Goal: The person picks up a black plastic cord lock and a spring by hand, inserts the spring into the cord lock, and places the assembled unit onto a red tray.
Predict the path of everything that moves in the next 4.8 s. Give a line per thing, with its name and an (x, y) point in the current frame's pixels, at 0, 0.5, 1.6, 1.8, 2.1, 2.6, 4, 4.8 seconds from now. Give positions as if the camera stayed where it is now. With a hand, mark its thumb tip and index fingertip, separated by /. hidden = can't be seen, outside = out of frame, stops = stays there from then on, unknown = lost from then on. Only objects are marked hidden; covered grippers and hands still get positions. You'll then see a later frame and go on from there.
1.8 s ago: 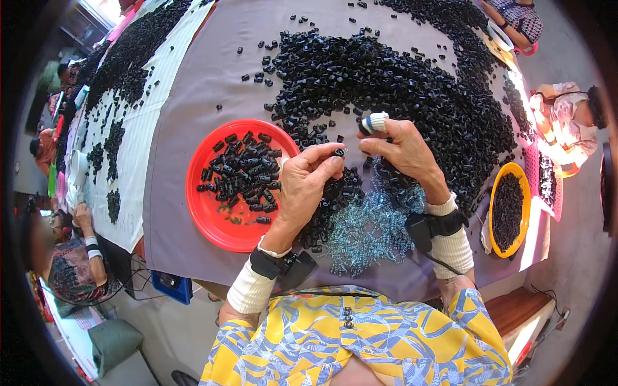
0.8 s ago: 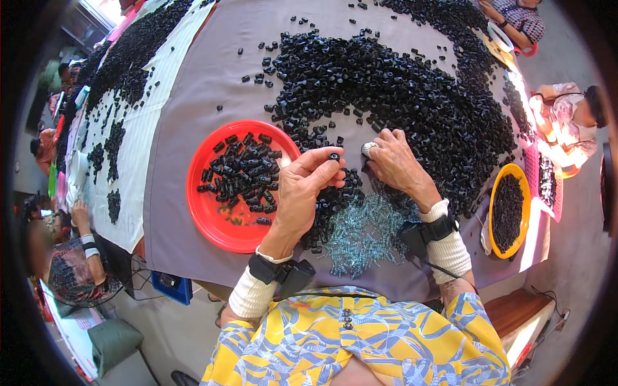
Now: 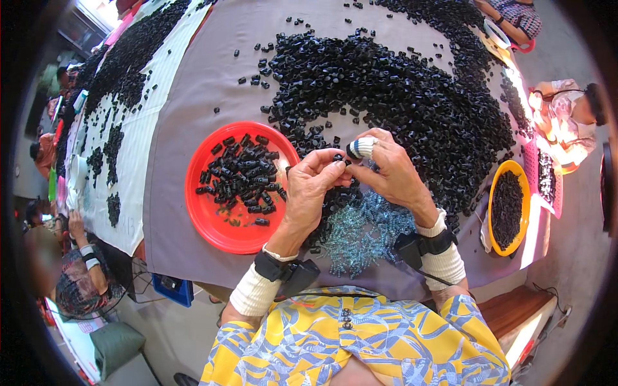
left hand: (338, 162)/(342, 151) (340, 161)/(342, 148) (343, 165)/(344, 149) (341, 168)/(344, 149) (342, 168)/(344, 151) (341, 167)/(342, 152) (339, 168)/(341, 156) (335, 162)/(347, 164)
right hand: (350, 171)/(355, 158) (353, 167)/(358, 163) (353, 163)/(358, 157) (359, 160)/(360, 154) (358, 164)/(357, 155) (355, 163)/(359, 158) (341, 178)/(352, 164) (344, 175)/(359, 163)

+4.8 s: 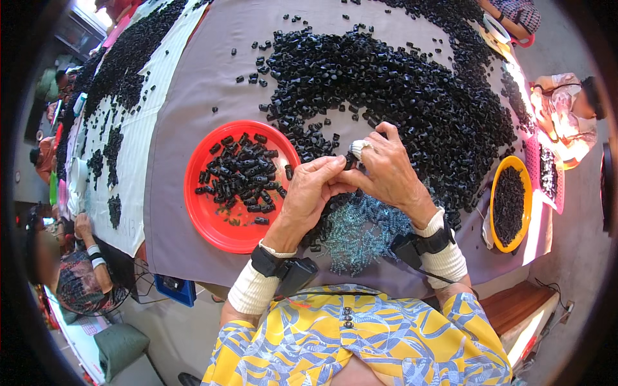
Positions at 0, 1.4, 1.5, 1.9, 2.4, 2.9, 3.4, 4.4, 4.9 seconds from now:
black plastic cord lock: (350, 160) (362, 176) (362, 177) (363, 188) (251, 165) hidden hidden hidden hidden
left hand: (334, 159)/(347, 161) (353, 174)/(361, 181) (353, 175)/(361, 182) (357, 189)/(361, 195) (240, 170)/(260, 173) (292, 166)/(300, 160) (329, 153)/(339, 148) (336, 164)/(338, 150) (340, 169)/(342, 155)
right hand: (343, 172)/(359, 160) (354, 184)/(368, 178) (354, 185)/(368, 179) (356, 197)/(370, 189) (377, 148)/(383, 141) (361, 149)/(366, 140) (348, 164)/(357, 155) (354, 157)/(360, 150) (353, 164)/(359, 159)

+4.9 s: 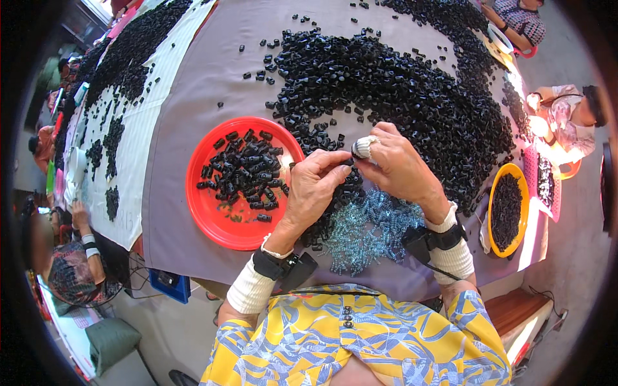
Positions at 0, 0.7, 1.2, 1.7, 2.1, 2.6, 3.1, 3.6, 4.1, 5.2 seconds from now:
black cord lock plunger: (349, 161) (347, 161) (338, 152) (345, 145) (355, 138) (352, 140) (348, 143) (352, 144) (353, 148) (352, 152)
left hand: (345, 169)/(348, 155) (346, 167)/(349, 154) (334, 156)/(339, 146) (340, 149)/(347, 140) (350, 143)/(354, 134) (350, 144)/(351, 133) (344, 149)/(347, 138) (350, 147)/(352, 136) (353, 153)/(356, 139) (351, 159)/(354, 143)
right hand: (359, 164)/(364, 160) (353, 160)/(355, 146) (369, 164)/(369, 160) (361, 158)/(368, 145) (365, 152)/(369, 138) (363, 152)/(370, 143) (361, 155)/(367, 145) (364, 157)/(373, 148) (366, 152)/(374, 142) (370, 158)/(372, 146)

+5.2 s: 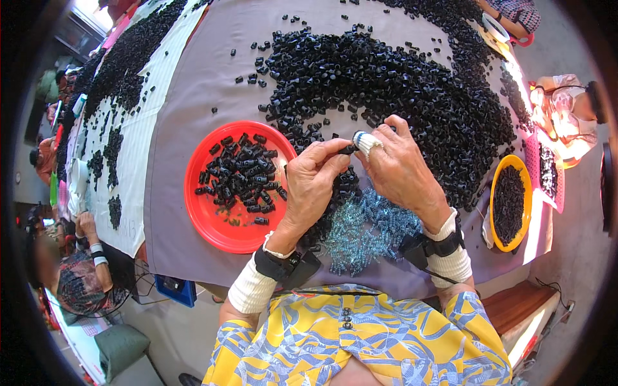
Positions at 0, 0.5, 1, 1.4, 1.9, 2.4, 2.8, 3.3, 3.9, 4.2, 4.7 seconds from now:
black plastic cord lock: (351, 149) (349, 153) (348, 156) (350, 155) (352, 154) (356, 154) (356, 159) (356, 162) (358, 161) (357, 167) (320, 163)
left hand: (343, 159)/(346, 143) (342, 162)/(344, 146) (341, 163)/(344, 148) (342, 161)/(344, 148) (341, 151)/(354, 154) (344, 151)/(358, 155) (346, 157)/(357, 162) (347, 160)/(358, 163) (347, 158)/(357, 166) (355, 169)/(361, 177) (320, 168)/(331, 169)
right hand: (362, 157)/(364, 145) (359, 161)/(361, 154) (359, 164)/(362, 160) (354, 167)/(358, 159) (349, 165)/(362, 153) (349, 165)/(365, 154) (350, 168)/(366, 158) (349, 172)/(363, 162) (350, 172)/(369, 163) (351, 181)/(367, 172) (360, 166)/(379, 156)

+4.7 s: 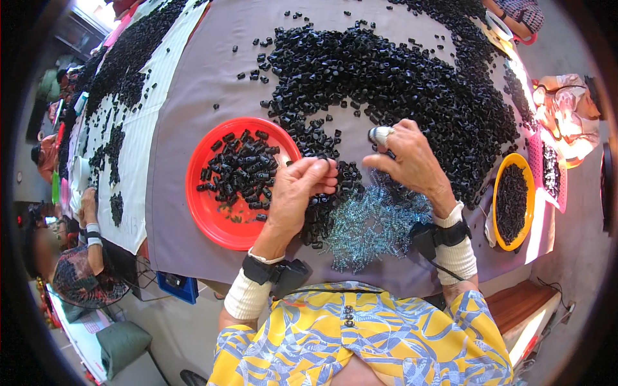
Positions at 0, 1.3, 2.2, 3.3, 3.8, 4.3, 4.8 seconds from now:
left hand: (324, 164)/(334, 166) (306, 160)/(316, 163) (314, 161)/(324, 164) (333, 157)/(339, 157) (354, 157)/(356, 153) (358, 161)/(357, 151) (355, 155)/(357, 152)
right hand: (364, 163)/(383, 153) (374, 148)/(373, 147) (370, 129)/(372, 126) (365, 155)/(372, 150) (368, 149)/(374, 145) (363, 153)/(371, 154) (365, 151)/(368, 149)

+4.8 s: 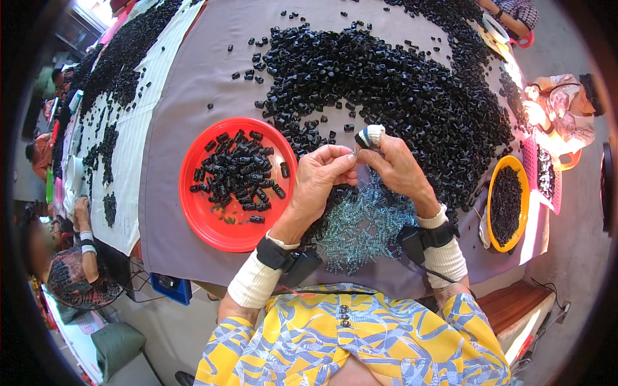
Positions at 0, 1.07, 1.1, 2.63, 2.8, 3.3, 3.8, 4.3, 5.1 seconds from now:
small blue metal spring: (353, 153) (349, 155) (348, 155) (327, 152) (327, 154) (331, 156) (334, 161) (342, 158) hidden
black cord lock plunger: hidden hidden hidden hidden hidden hidden (348, 148) (343, 155) (345, 168)
left hand: (349, 156)/(352, 154) (345, 160)/(344, 161) (344, 159)/(344, 160) (322, 150)/(320, 140) (321, 153)/(319, 142) (327, 155)/(324, 144) (331, 160)/(329, 148) (339, 165)/(338, 152) (345, 174)/(345, 161)
right hand: (359, 153)/(363, 150) (359, 157)/(366, 151) (358, 159)/(365, 152) (354, 162)/(346, 160) (354, 166)/(347, 162) (348, 166)/(348, 161) (346, 154)/(356, 149) (347, 159)/(354, 154) (353, 169)/(352, 158)

